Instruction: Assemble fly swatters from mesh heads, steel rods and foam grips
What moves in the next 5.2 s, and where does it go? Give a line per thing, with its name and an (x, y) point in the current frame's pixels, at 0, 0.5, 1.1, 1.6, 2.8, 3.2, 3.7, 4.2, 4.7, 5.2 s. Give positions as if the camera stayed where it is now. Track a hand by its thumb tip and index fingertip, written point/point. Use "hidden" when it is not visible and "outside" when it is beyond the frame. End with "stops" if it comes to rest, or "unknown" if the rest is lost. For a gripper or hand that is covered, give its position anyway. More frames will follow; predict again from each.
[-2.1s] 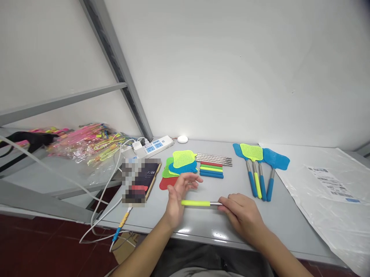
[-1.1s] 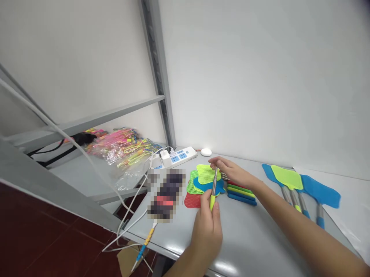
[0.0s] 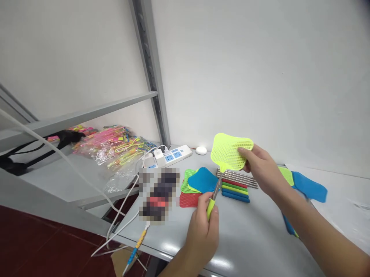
neon yellow foam grip: (210, 209) (232, 228) (238, 230) (236, 230) hidden (240, 235) (244, 233) (234, 247) (221, 266) outside
telescopic steel rod: (217, 187) (252, 220) (255, 225) (254, 223) (261, 238) (259, 234) (263, 233) (278, 251) (310, 273) outside
neon yellow mesh swatter head: (231, 152) (306, 207) (302, 214) (306, 216) hidden (317, 236) (319, 233) (343, 255) outside outside
left hand: (215, 206)/(213, 195) (239, 232)/(242, 226) (241, 236)/(246, 225) (240, 233)/(245, 227) (246, 244)/(253, 232) (245, 238)/(247, 228) (245, 239)/(248, 231) (271, 254)/(270, 245) outside outside
right hand: (238, 146)/(234, 151) (326, 222)/(310, 214) (323, 232)/(298, 227) (325, 237)/(299, 234) unknown

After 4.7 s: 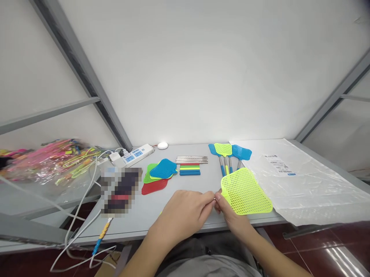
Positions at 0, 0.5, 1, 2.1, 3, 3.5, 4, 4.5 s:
neon yellow foam grip: (162, 218) (140, 236) (166, 224) (143, 190) (174, 197) (167, 200) (161, 204) (165, 192)
telescopic steel rod: (214, 199) (219, 213) (223, 208) (226, 187) (284, 218) (264, 198) (251, 180) (240, 178)
neon yellow mesh swatter head: (246, 192) (284, 198) (294, 193) (324, 180) hidden hidden hidden (299, 167)
left hand: (212, 203)/(209, 210) (197, 221)/(197, 224) (212, 215)/(212, 215) (183, 191)/(184, 191) (206, 199)/(203, 208) (158, 189)/(160, 199) (152, 193)/(156, 198) (157, 188)/(167, 186)
right hand: (217, 194)/(219, 208) (250, 193)/(254, 203) (230, 200)/(231, 221) (278, 177)/(279, 195) (231, 199)/(244, 217) (259, 185)/(273, 205) (229, 176)/(231, 188) (220, 176)/(222, 191)

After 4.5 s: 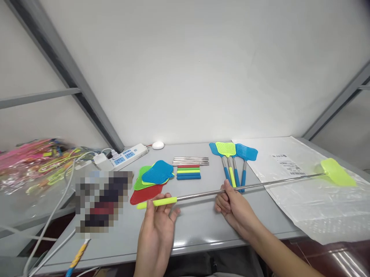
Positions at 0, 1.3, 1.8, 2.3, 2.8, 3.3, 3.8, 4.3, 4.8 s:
neon yellow foam grip: (157, 203) (175, 202) (171, 202) (121, 207) (121, 211) (143, 204) (111, 209) (123, 206) (138, 204)
telescopic steel rod: (251, 185) (272, 199) (277, 200) (224, 187) (226, 188) (231, 189) (195, 193) (197, 193) (199, 192)
neon yellow mesh swatter head: (338, 172) hidden hidden (322, 169) (316, 169) (310, 174) (274, 176) (276, 178) (270, 179)
left hand: (148, 199)/(160, 195) (177, 200)/(182, 198) (173, 200)/(178, 197) (120, 206)/(130, 201) (117, 207)/(128, 203) (142, 201)/(151, 198) (109, 207)/(119, 204) (123, 202)/(133, 200) (139, 200)/(145, 198)
right hand: (225, 182)/(228, 201) (226, 192)/(230, 211) (226, 194)/(224, 213) (265, 177)/(254, 179) (262, 177)/(256, 178) (247, 184)/(241, 184) (256, 176)/(249, 178) (255, 180)/(245, 182) (243, 182)/(234, 178)

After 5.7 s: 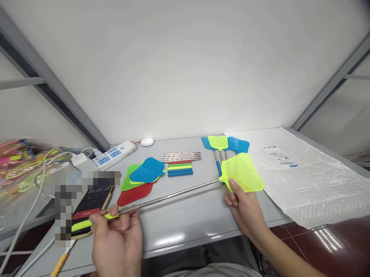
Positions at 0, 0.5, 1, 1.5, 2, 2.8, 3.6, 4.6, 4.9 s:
neon yellow foam grip: (95, 221) (130, 199) (129, 209) (136, 217) (166, 206) (181, 205) (193, 201) (230, 175) (231, 176)
telescopic steel rod: (171, 196) (188, 184) (190, 191) (196, 186) (196, 189) (201, 189) (207, 181) (231, 153) (231, 153)
neon yellow mesh swatter head: (242, 173) (246, 174) (249, 175) (268, 148) (238, 165) (231, 167) (231, 150) (231, 140) (230, 142)
left hand: (97, 211)/(106, 213) (134, 191)/(143, 192) (127, 196)/(132, 203) (115, 202)/(129, 203) (155, 189)/(164, 194) (186, 209)/(188, 205) (202, 195)/(202, 199) (235, 158)/(230, 162) (236, 159)/(230, 163)
right hand: (231, 179)/(233, 180) (232, 179)/(234, 183) (238, 178)/(239, 183) (244, 156)/(249, 166) (216, 175)/(218, 185) (215, 175)/(215, 182) (216, 170)/(211, 175) (244, 172)/(244, 168) (243, 173)/(243, 168)

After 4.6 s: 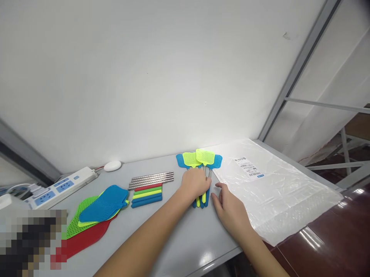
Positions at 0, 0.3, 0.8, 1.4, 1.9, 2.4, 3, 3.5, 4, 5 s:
neon yellow foam grip: (203, 196) (204, 197) (205, 188) (205, 194) stops
blue foam grip: (147, 202) (147, 202) (147, 202) (147, 202) (147, 202) (146, 212) (154, 219) (119, 263) (124, 257) (129, 260)
telescopic steel rod: hidden hidden hidden (156, 176) (156, 176) (159, 176) (160, 167) (180, 223) (178, 233) (176, 233)
left hand: (207, 177)/(203, 182) (208, 178)/(203, 183) (205, 191)/(200, 196) (147, 236)/(145, 240) (133, 227)/(138, 218) (129, 224)/(131, 224) (139, 229)/(142, 225) (93, 262)/(100, 276) (103, 262)/(107, 275) (117, 269)/(128, 260)
right hand: (215, 193)/(216, 187) (215, 193)/(215, 187) (214, 195)/(215, 189) (193, 215)/(190, 211) (151, 183)/(151, 187) (146, 180)/(151, 181) (153, 169)/(155, 171) (169, 242)/(166, 238) (178, 242)/(166, 238) (175, 240)/(169, 236)

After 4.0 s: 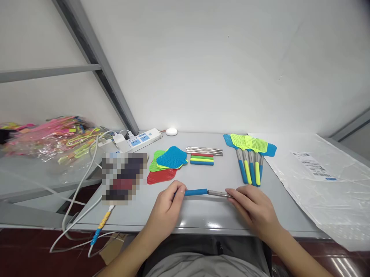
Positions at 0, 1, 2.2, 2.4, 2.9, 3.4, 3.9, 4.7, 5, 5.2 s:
blue foam grip: (192, 192) (196, 196) (208, 197) (207, 199) (177, 183) (162, 201) (166, 204) (201, 202) stops
telescopic steel rod: (224, 195) (222, 194) (225, 197) (225, 197) (182, 165) (163, 168) (174, 167) (214, 190) stops
blue mesh swatter head: (172, 157) (172, 157) (172, 157) (172, 157) (172, 157) (169, 161) (214, 136) (253, 168) stops
left hand: (184, 189)/(184, 198) (194, 196)/(197, 195) (205, 164)/(218, 178) (223, 197)/(218, 203) (180, 181)/(179, 191) (159, 178)/(161, 187) (168, 183)/(169, 193) (209, 201)/(206, 206) stops
right hand: (234, 199)/(227, 192) (232, 197)/(226, 192) (230, 199)/(226, 198) (228, 200)/(225, 194) (218, 188)/(214, 186) (178, 171)/(169, 165) (224, 145)/(224, 141) (246, 177)/(234, 184) (244, 180)/(233, 188) (242, 181)/(233, 190)

